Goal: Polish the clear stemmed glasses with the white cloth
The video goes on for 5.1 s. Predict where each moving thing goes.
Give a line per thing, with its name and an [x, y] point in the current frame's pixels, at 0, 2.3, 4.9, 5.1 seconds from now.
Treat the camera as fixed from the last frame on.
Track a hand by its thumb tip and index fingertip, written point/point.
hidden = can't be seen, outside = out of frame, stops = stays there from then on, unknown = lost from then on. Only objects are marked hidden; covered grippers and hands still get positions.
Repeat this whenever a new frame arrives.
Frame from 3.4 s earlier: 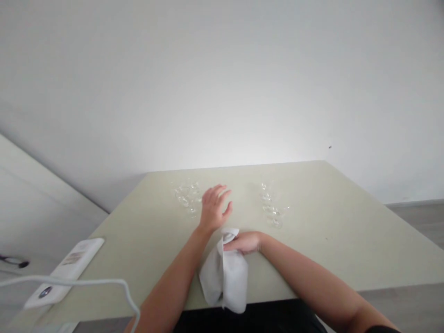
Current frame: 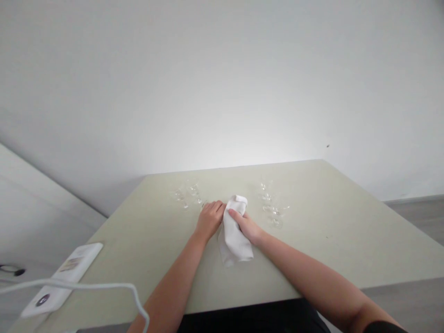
white cloth: [235, 231] [231, 229] hidden [233, 244]
left hand: [224, 211]/[226, 210] [218, 211]/[220, 211] [226, 208]/[229, 201] [229, 211]/[228, 202]

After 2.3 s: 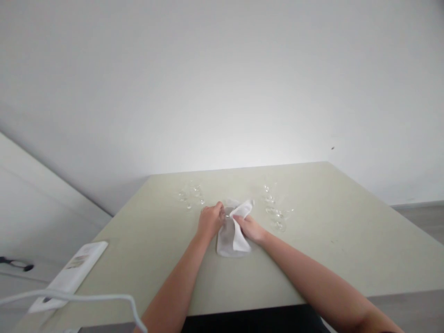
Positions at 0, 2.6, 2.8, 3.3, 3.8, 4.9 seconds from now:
white cloth: [233, 231] hidden [235, 247] [235, 247] [235, 247] [240, 250]
left hand: [221, 213]/[222, 213] [228, 209]/[231, 203] [232, 213]/[230, 204] [231, 211]/[230, 205] [232, 211]/[230, 206] [229, 212]/[233, 202]

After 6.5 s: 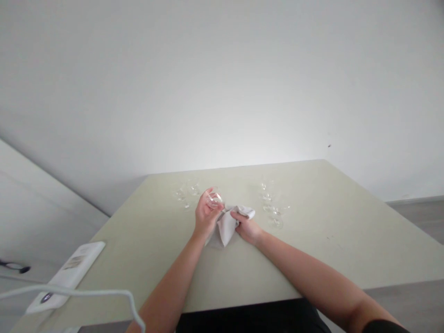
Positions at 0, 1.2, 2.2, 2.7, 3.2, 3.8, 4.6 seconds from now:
white cloth: [227, 226] [221, 261] [223, 259] [223, 259] [223, 258] [223, 245] [227, 225]
clear stemmed glass: [215, 202] [231, 201] [248, 192] [250, 192] stops
left hand: [222, 205]/[212, 190] [238, 217]/[234, 216] [250, 225]/[250, 208] [252, 226]/[251, 207] [253, 227]/[252, 206] [228, 205]/[227, 201] [222, 203]/[220, 203]
right hand: [231, 212]/[230, 210] [222, 259]/[222, 252] [219, 259]/[213, 243] [220, 256]/[218, 241] [219, 256]/[216, 239] [238, 209]/[217, 227] [233, 218]/[222, 223]

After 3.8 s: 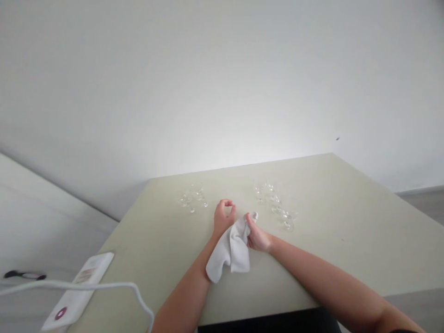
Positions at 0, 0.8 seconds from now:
white cloth: [232, 250] [234, 229]
right hand: [245, 211]/[224, 231] [241, 222]/[230, 226]

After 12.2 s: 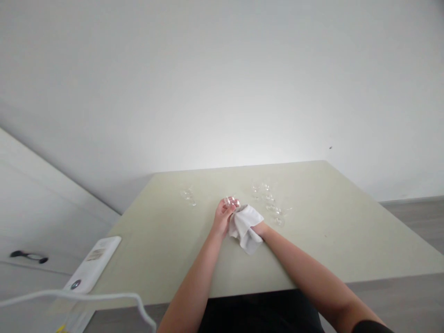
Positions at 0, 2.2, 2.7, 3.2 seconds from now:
clear stemmed glass: [232, 204] [235, 205] [222, 203] [225, 201]
left hand: [235, 205]/[233, 199] [238, 205]/[236, 201] [211, 197]/[216, 193] [225, 201]/[219, 190]
right hand: [237, 220]/[232, 212] [236, 219]/[229, 210] [240, 211]/[236, 210] [239, 214]/[235, 210]

